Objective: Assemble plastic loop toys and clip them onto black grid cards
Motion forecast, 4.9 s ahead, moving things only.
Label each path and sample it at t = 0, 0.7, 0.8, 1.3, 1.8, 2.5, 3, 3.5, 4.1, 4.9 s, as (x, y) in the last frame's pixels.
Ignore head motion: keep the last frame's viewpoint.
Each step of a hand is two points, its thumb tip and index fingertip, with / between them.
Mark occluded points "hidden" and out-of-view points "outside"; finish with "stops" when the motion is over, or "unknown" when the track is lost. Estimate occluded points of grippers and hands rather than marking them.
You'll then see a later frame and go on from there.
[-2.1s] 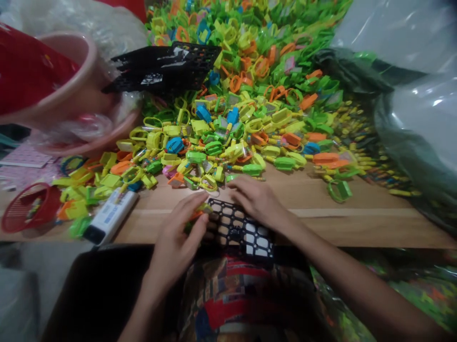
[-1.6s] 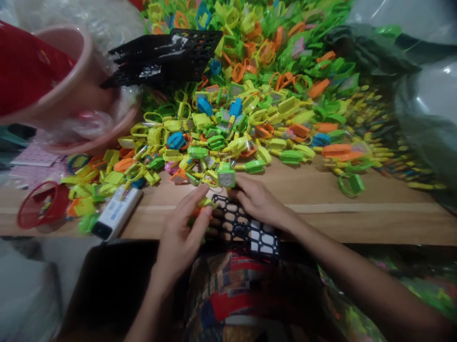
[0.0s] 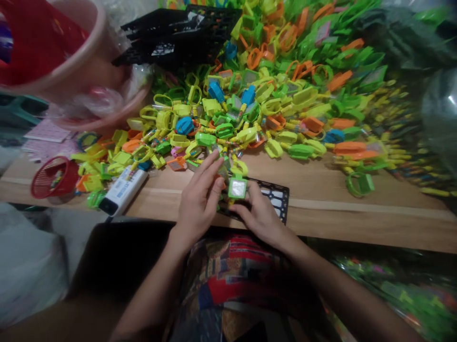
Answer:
black grid card: (253, 201) (260, 198) (260, 197) (262, 197) (255, 200) (262, 190) (260, 199) (260, 201) (262, 209) (263, 206)
green plastic loop toy: (361, 184) (361, 184) (351, 187) (304, 199) (269, 172) (231, 200) hidden hidden hidden hidden
orange plastic loop toy: (364, 155) (364, 155) (364, 155) (364, 155) (364, 155) (364, 155) (364, 155) (352, 162) (248, 176) (249, 191)
green plastic loop toy: (374, 164) (374, 164) (374, 164) (374, 164) (374, 164) (374, 164) (374, 164) (374, 164) (374, 164) (357, 178)
left hand: (223, 182)/(228, 160) (233, 192)/(236, 169) (233, 192)/(236, 169) (236, 198)/(241, 164) (225, 187)/(234, 160) (233, 191)/(238, 181) (231, 190)/(235, 179) (229, 187)/(237, 172) (230, 187)/(235, 159) (241, 186)/(242, 177)
right hand: (232, 206)/(234, 189) (290, 188)/(280, 180) (340, 176)/(329, 167) (317, 185)/(301, 179) (278, 190)/(271, 189) (243, 197)/(236, 197) (326, 180)/(328, 186) (321, 174)/(326, 179) (247, 191)/(239, 189) (333, 188)/(338, 190)

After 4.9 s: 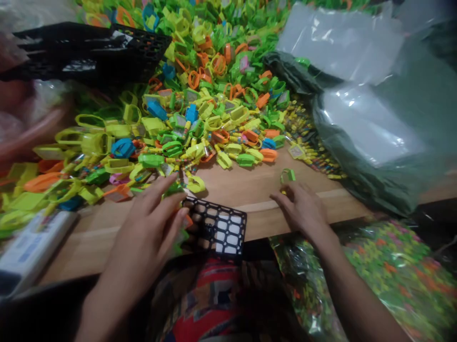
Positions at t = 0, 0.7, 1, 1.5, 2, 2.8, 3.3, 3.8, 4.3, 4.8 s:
black grid card: (212, 227) (214, 237) (213, 241) (202, 237) (198, 238) (202, 245) (189, 230) (188, 234) (189, 223) (186, 222)
green plastic loop toy: (288, 179) (199, 190) (187, 205) hidden hidden hidden hidden hidden hidden hidden
yellow plastic loop toy: (195, 183) (195, 183) (195, 183) (195, 183) (204, 180) hidden hidden hidden hidden hidden
yellow plastic loop toy: hidden hidden hidden hidden hidden hidden hidden (231, 199) (186, 219) (182, 240)
orange plastic loop toy: hidden hidden hidden (203, 159) (205, 167) (227, 174) stops
left hand: (186, 212)/(189, 200) (181, 208)/(184, 180) (192, 205)/(189, 181) (173, 210)/(178, 191) (166, 209)/(173, 188) (178, 217)/(185, 194) (161, 200)/(166, 182) (162, 216)/(167, 187) (165, 208)/(169, 184) (180, 218)/(173, 186)
right hand: (275, 190)/(279, 190) (203, 208)/(198, 212) (201, 213)/(191, 217) unknown

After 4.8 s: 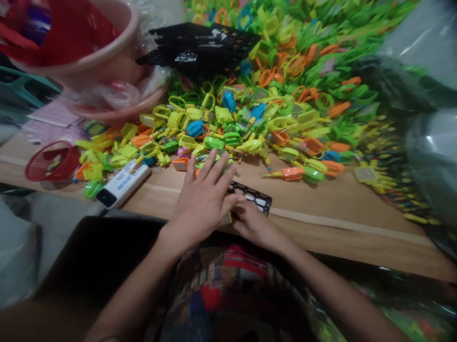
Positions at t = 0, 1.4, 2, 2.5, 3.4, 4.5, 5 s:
black grid card: (244, 200) (253, 198) (246, 206) (247, 207) (248, 212) (247, 210) (249, 214)
orange plastic loop toy: (292, 174) (233, 218) (243, 206) (242, 202) (242, 207) (244, 202) (243, 203)
green plastic loop toy: (313, 175) (313, 175) (313, 175) (313, 175) hidden (255, 164) (244, 175)
yellow plastic loop toy: hidden hidden (283, 177) (284, 171) (284, 157) stops
left hand: (241, 195)/(237, 168) (245, 195)/(242, 168) (231, 190)/(234, 170) (229, 187)/(231, 163) (237, 183)/(238, 167) (232, 182)/(236, 161) (230, 183)/(237, 160)
right hand: (232, 220)/(220, 221) (234, 219)/(221, 216) (304, 187)/(293, 179) unknown

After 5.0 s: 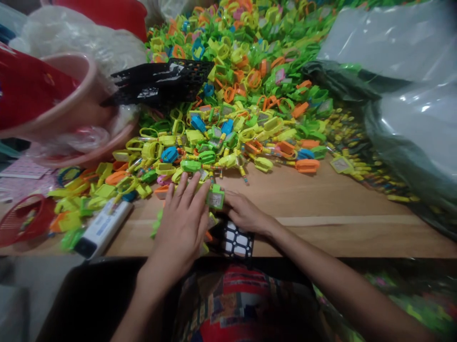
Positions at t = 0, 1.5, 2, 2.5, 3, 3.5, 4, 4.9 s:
black grid card: (231, 237) hidden hidden (219, 242) (230, 237) (227, 243) (210, 237) (208, 231)
yellow plastic loop toy: hidden (243, 177) (240, 179) (237, 182) (233, 185) (214, 199) hidden hidden
yellow plastic loop toy: (264, 164) (264, 164) (264, 164) (264, 164) (264, 164) (264, 164) (264, 164) (260, 200)
left hand: (207, 208)/(211, 182) (209, 205)/(212, 197) (216, 187)/(208, 172) (207, 206)/(209, 192) (211, 202)/(212, 202) (220, 210)/(217, 179) (191, 209)/(197, 193) (178, 218)/(183, 190)
right hand: (227, 208)/(215, 210) (252, 187)/(243, 180) unknown

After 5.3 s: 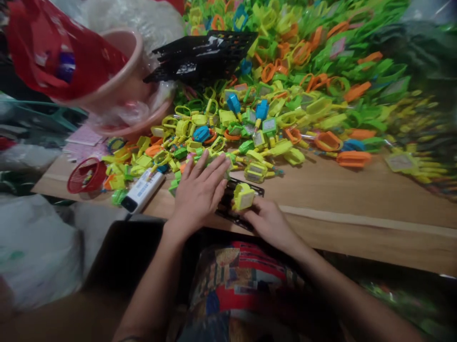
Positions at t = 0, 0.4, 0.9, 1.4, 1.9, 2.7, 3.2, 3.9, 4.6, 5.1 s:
black grid card: (232, 204) (237, 194) (240, 199) (240, 205) (241, 187) (236, 204) (236, 203) (233, 212) (236, 208) (234, 213)
yellow plastic loop toy: (243, 198) (233, 210) hidden hidden hidden hidden hidden hidden hidden hidden
yellow plastic loop toy: (256, 173) (256, 173) (256, 173) (256, 173) (256, 173) (282, 204) (286, 203) (291, 203) stops
yellow plastic loop toy: (294, 157) (294, 157) (297, 153) (248, 183) (224, 212) hidden hidden hidden hidden hidden
green plastic loop toy: hidden hidden hidden hidden hidden (254, 167) (242, 167) hidden hidden hidden
green plastic loop toy: hidden hidden hidden hidden hidden hidden hidden hidden (237, 177) (226, 183)
left hand: (225, 180)/(231, 161) (228, 184)/(231, 163) (233, 184)/(230, 161) (231, 182)/(227, 158) (236, 185)/(229, 160) (226, 188)/(224, 165) (221, 186)/(222, 163) (229, 185)/(227, 161) (225, 183)/(224, 159) (233, 182)/(231, 163)
right hand: (238, 209)/(233, 205) (237, 217)/(227, 217) (271, 174)/(266, 175) (250, 198)/(247, 199) (236, 210)/(223, 209) (271, 190)/(263, 191) (255, 186)/(248, 184) unknown

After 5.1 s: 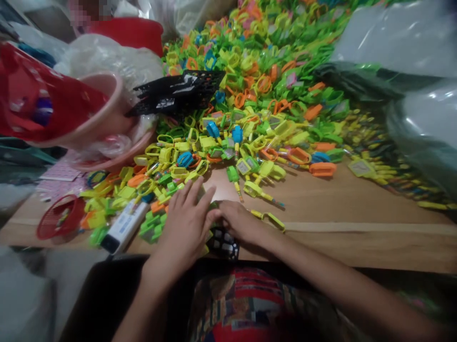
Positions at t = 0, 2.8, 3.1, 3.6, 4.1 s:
black grid card: (221, 241) (222, 247) (222, 234) (223, 227) (223, 218)
yellow plastic loop toy: (274, 222) (242, 208) (238, 204) (235, 223) (227, 233)
left hand: (217, 209)/(214, 189) (223, 217)/(219, 188) (219, 210)/(219, 184) stops
right hand: (226, 219)/(218, 222) (234, 228)/(227, 213) (239, 221)/(235, 216) (229, 239)/(228, 237) (237, 245)/(226, 246)

